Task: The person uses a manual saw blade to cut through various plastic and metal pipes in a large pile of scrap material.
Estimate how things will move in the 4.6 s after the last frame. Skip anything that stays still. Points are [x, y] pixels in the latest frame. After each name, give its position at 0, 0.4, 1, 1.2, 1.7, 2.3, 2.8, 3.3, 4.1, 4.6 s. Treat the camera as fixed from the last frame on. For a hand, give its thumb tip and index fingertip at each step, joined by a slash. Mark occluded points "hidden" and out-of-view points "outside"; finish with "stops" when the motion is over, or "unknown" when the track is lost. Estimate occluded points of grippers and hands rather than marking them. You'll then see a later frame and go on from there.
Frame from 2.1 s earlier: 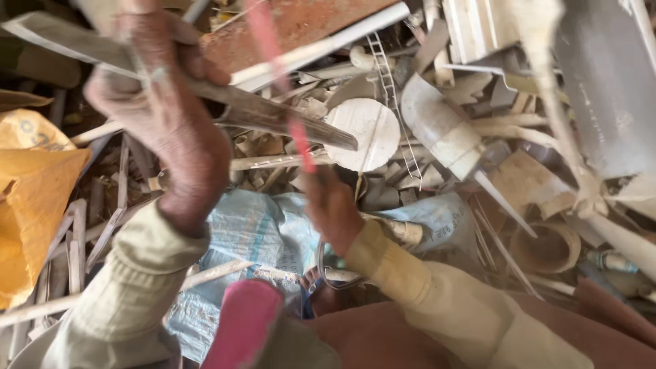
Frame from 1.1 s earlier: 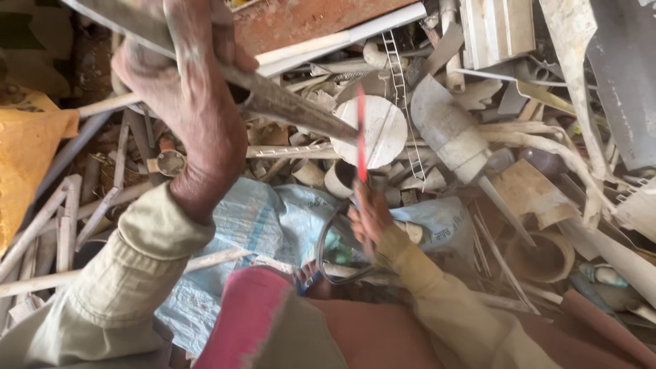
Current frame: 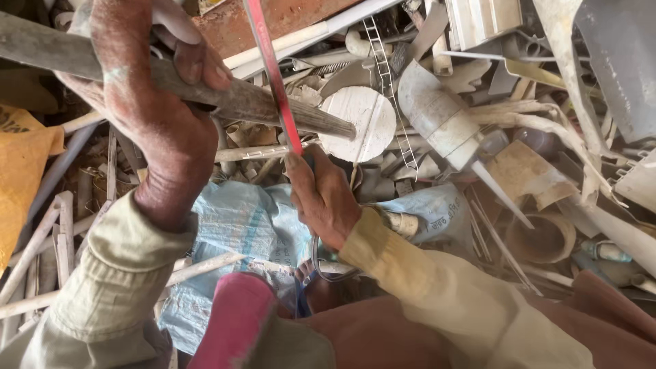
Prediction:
long grey broken pipe: [234, 100] [235, 115] [228, 112] [224, 113] [221, 121] [211, 116] [211, 123] [217, 127] [274, 118] [280, 115]
red saw blade with handle: [285, 113] [286, 124] [347, 152] [299, 140] [258, 120] [345, 157] [345, 168] [300, 150] [354, 154] [367, 139]
left hand: [139, 24]/[169, 17] [149, 45]/[142, 14] [112, 32]/[125, 14] [90, 39]/[124, 30] [78, 65]/[104, 39] [62, 64]/[121, 67] [84, 56]/[129, 75] [84, 47]/[119, 74] [216, 51]/[240, 37] [150, 79]/[192, 63]
right hand: [305, 174]/[304, 186] [310, 178]/[304, 184] [341, 177]/[335, 188] [305, 184]/[298, 185] [284, 179]/[282, 165] [340, 176]/[335, 182] [340, 175]/[331, 188] [299, 190]/[298, 180] [349, 187]/[343, 194] [365, 176]/[360, 189]

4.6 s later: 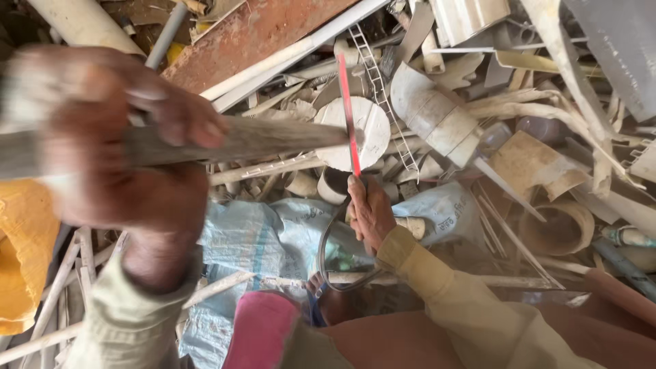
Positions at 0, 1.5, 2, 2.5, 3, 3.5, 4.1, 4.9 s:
long grey broken pipe: [234, 138] [257, 77] [276, 72] [247, 112] [248, 125] [245, 112] [262, 130] [215, 131]
red saw blade with handle: [353, 144] [344, 143] [355, 160] [333, 159] [327, 146] [321, 136] [348, 178] [345, 183]
left hand: [93, 121]/[133, 101] outside/[213, 6] [264, 6]/outside [221, 58]/[247, 74] [175, 95]/[243, 91] [192, 116]/[248, 75] [237, 141]/[255, 86] [231, 124]/[224, 97]
right hand: [354, 180]/[352, 194] [336, 167]/[337, 187] [348, 171]/[343, 190] [331, 177]/[327, 195] [331, 190]/[328, 205] [329, 187]/[328, 200] [343, 189]/[345, 208] [338, 190]/[337, 209]

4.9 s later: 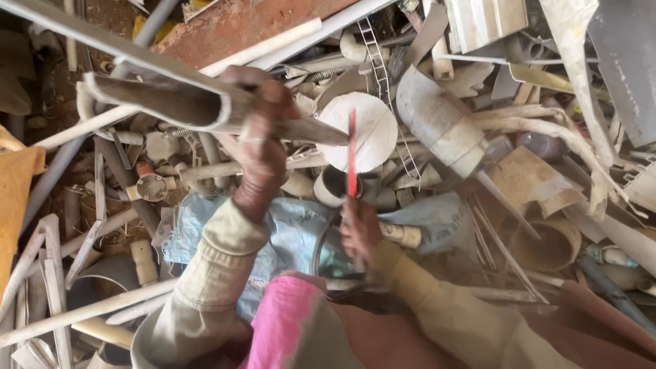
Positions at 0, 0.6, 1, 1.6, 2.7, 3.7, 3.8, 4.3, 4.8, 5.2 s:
long grey broken pipe: [246, 111] [257, 98] [248, 101] [275, 75] [257, 73] [226, 109] [235, 109] [224, 113] [224, 121] [239, 111]
red saw blade with handle: [352, 176] [330, 127] [327, 131] [358, 160] [329, 128] [331, 155] [300, 135] [300, 138] [354, 168] [345, 150]
left hand: [266, 105]/[257, 75] [288, 85]/[285, 80] [283, 92]/[284, 83] [307, 56]/[294, 46] [277, 54]/[260, 35] [193, 59]/[193, 61] [202, 58]/[204, 63] [204, 73]/[189, 64] [199, 82]/[190, 64] [222, 76]/[206, 54]
right hand: [345, 183]/[340, 202] [337, 172]/[330, 186] [332, 170]/[330, 186] [353, 180]/[353, 197] [334, 180]/[327, 193] [332, 180]/[331, 199] [309, 182]/[307, 194] [312, 181]/[310, 187] [350, 181]/[339, 194] [339, 172]/[336, 189]

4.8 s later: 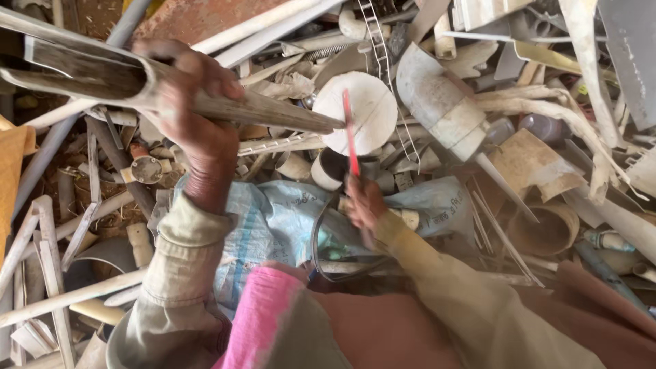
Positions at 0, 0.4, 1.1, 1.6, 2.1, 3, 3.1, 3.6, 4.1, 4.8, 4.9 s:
long grey broken pipe: [215, 106] [230, 95] [227, 79] [200, 107] [217, 116] [230, 94] [229, 91] [234, 96] [279, 82] [269, 71] [263, 91]
red saw blade with handle: [353, 156] [343, 137] [279, 121] [275, 141] [321, 136] [353, 146] [354, 144] [346, 149] [351, 144] [343, 124] [356, 151]
left hand: [187, 64]/[177, 45] [211, 57]/[193, 33] [189, 32]/[187, 22] [159, 62]/[166, 70] [185, 71]/[180, 68] [215, 64]/[216, 44] [208, 49]/[212, 32] [309, 118]/[289, 88] [348, 100]/[310, 47] [240, 33]/[178, 16] [217, 26]/[176, 10]
right hand: [348, 169]/[337, 182] [337, 160]/[334, 178] [290, 180]/[293, 189] [303, 187]/[306, 199] [326, 167]/[327, 186] [350, 167]/[352, 186] [352, 170]/[354, 189] [341, 163]/[340, 179] [345, 157]/[340, 174] [336, 159]/[337, 174] [340, 171]/[337, 184]

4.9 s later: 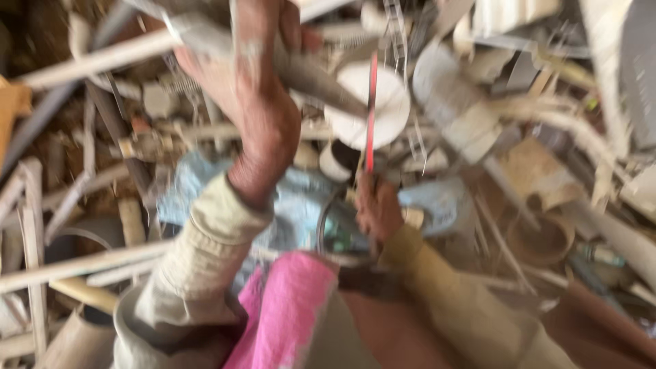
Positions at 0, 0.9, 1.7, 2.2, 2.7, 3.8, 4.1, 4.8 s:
long grey broken pipe: [292, 70] [258, 78] [236, 84] [234, 82] [225, 82] [231, 82] [229, 86] [251, 89]
red saw blade with handle: [371, 144] [356, 125] [319, 111] [353, 120] [358, 119] [362, 121] [353, 114] [324, 102]
left hand: outside [205, 1]/[216, 19] [163, 42]/[195, 41] [136, 47]/[177, 28] [122, 50]/[141, 13] [144, 45]/[164, 9] [143, 47]/[175, 21] [191, 41]/[210, 42]
right hand: [354, 163]/[349, 176] [354, 159]/[341, 176] [331, 151]/[326, 186] [349, 140]/[343, 170] [349, 135]/[340, 163] [349, 133]/[345, 162] [348, 131]/[341, 162] [328, 141]/[320, 173]

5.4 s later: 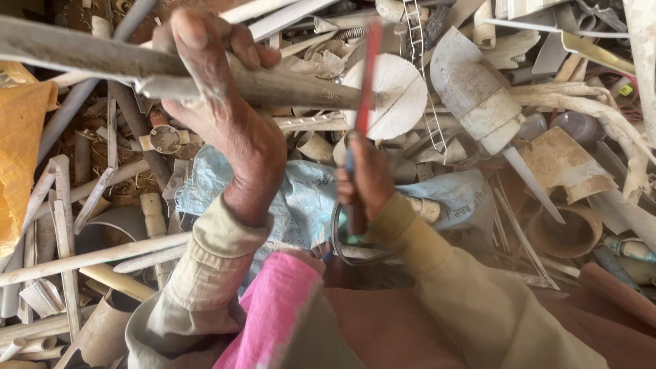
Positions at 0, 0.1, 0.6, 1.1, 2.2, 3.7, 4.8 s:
long grey broken pipe: [251, 87] [248, 80] [262, 86] [278, 79] [229, 111] [227, 74] [214, 66]
red saw blade with handle: [364, 113] [342, 104] [346, 109] [359, 120] [337, 125] [370, 130] [365, 121]
left hand: [193, 35]/[214, 35] [189, 33]/[209, 29] [223, 44]/[217, 34] [322, 47]/[291, 22] [180, 68]/[198, 80] [196, 8]/[195, 5] [145, 8]/[171, 16]
right hand: [350, 130]/[340, 159] [341, 137]/[331, 167] [345, 140]/[336, 170] [352, 146]/[346, 173] [337, 165]/[337, 156] [358, 156]/[363, 150] [334, 160]/[337, 150]

